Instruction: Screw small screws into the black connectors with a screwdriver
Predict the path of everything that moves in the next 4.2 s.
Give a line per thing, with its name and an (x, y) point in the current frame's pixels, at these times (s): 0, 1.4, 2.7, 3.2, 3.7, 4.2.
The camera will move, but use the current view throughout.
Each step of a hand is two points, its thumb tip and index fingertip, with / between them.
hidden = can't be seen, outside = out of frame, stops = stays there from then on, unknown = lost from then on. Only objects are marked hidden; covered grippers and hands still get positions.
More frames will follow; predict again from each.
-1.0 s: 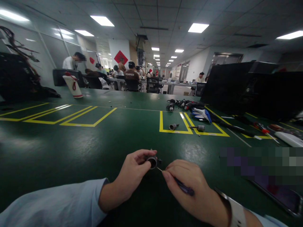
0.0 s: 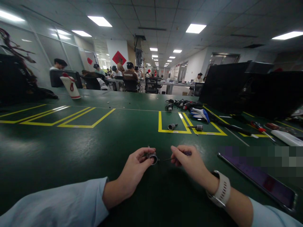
black cylindrical connector with metal ring: (152, 159) (154, 161) (150, 158) (150, 157) (150, 153) (153, 156)
small purple-handled screwdriver: (176, 157) (175, 176) (181, 163) (174, 158) (178, 154) (175, 166)
left hand: (155, 159)/(156, 151) (158, 161)/(158, 151) (152, 159)/(154, 150) (152, 159)/(153, 149) (152, 155)/(151, 146) (155, 157)/(155, 148)
right hand: (170, 147)/(171, 160) (168, 171)/(165, 179) (173, 155)/(173, 168) (168, 151)/(170, 164) (177, 143)/(174, 156) (168, 161)/(166, 169)

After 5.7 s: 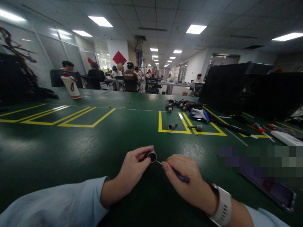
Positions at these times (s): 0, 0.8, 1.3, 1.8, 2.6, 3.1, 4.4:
small purple-handled screwdriver: (172, 170) (174, 163) (174, 158) (172, 156) (167, 174) (165, 175) (164, 175)
right hand: (165, 166)/(166, 177) (165, 156)/(166, 168) (167, 150)/(164, 160) (171, 147)/(166, 155) (161, 171)/(157, 174) (162, 173)/(157, 174) (165, 176)/(154, 171)

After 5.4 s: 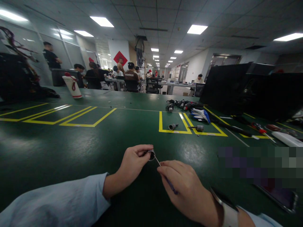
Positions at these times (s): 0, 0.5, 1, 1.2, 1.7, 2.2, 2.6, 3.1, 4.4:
black cylindrical connector with metal ring: (151, 155) (142, 132) (143, 125) (141, 127) (143, 129) stops
small purple-handled screwdriver: (165, 175) (166, 140) (160, 130) (159, 131) (156, 134) stops
left hand: (152, 155)/(155, 148) (146, 137)/(144, 126) (148, 129)/(144, 124) (149, 129)/(145, 126) (149, 132)/(146, 132) (149, 134)/(146, 133) stops
right hand: (165, 176)/(155, 173) (161, 137)/(159, 138) (158, 123)/(159, 129) (160, 123)/(159, 129) (153, 130)/(151, 134) stops

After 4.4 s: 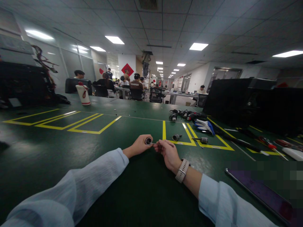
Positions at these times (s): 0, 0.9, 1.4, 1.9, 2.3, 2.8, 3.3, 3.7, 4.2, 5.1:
left hand: (153, 145)/(151, 144) (153, 145)/(152, 145) (154, 144)/(151, 144) (154, 146)/(152, 145) (155, 146)/(152, 146) (156, 144)/(152, 146) (159, 153)/(154, 152) (159, 152)/(154, 152) (157, 150)/(153, 151) (160, 153)/(156, 149)
right hand: (159, 140)/(158, 143) (158, 141)/(157, 144) (159, 139)/(159, 142) (160, 139)/(158, 142) (160, 140)/(159, 143) (167, 137)/(165, 138) (166, 137)/(166, 138) (165, 138)/(164, 139) (164, 138)/(163, 139) (163, 139)/(162, 140)

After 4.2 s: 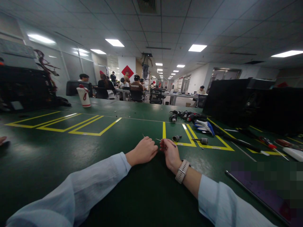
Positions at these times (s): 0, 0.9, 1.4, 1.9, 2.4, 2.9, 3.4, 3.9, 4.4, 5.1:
black cylindrical connector with metal ring: hidden hidden hidden (148, 142) (146, 146) (146, 150) (147, 153) (146, 155) (138, 144) (141, 151)
small purple-handled screwdriver: (167, 143) (167, 144) (168, 143) (167, 143) (168, 143) (166, 148) (169, 144) (156, 151) (151, 163) (154, 208)
left hand: (157, 151)/(153, 152) (160, 154)/(156, 151) (160, 154)/(157, 151) (149, 134)/(149, 145) (149, 137)/(149, 148) (153, 152)/(152, 151) (153, 156)/(151, 156) (148, 157)/(149, 158) (141, 146)/(142, 146) (142, 153)/(145, 147)
right hand: (163, 139)/(163, 140) (163, 140)/(162, 141) (164, 140)/(164, 141) (163, 139)/(162, 141) (166, 139)/(163, 141) (165, 139)/(163, 147) (166, 138)/(165, 144) (152, 151)/(150, 152) (148, 168)/(144, 165) (157, 219)/(142, 213)

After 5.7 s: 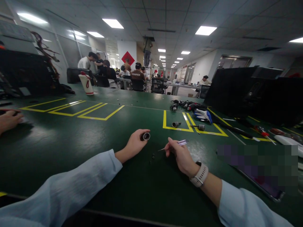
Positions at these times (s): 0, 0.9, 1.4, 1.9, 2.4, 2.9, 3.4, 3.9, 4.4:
black cylindrical connector with metal ring: (145, 136) (148, 138) (148, 138) (151, 141) (153, 143) (153, 142) (154, 143) (152, 143) (151, 142)
small purple-handled screwdriver: (173, 146) (172, 150) (171, 150) (172, 150) (171, 150) (170, 151) (168, 150) (165, 154) (171, 151)
left hand: (147, 140)/(150, 132) (148, 142)/(151, 133) (148, 143)/(152, 133) (151, 146)/(154, 135) (153, 148)/(157, 138) (153, 147)/(156, 136) (155, 146)/(157, 137) (153, 145)/(155, 139) (152, 142)/(153, 136)
right hand: (169, 138)/(166, 149) (162, 146)/(161, 156) (168, 143)/(161, 152) (167, 148)/(163, 152) (164, 147)/(161, 152) (165, 147)/(161, 151) (162, 146)/(158, 151) (160, 151)/(155, 154) (164, 148)/(162, 156)

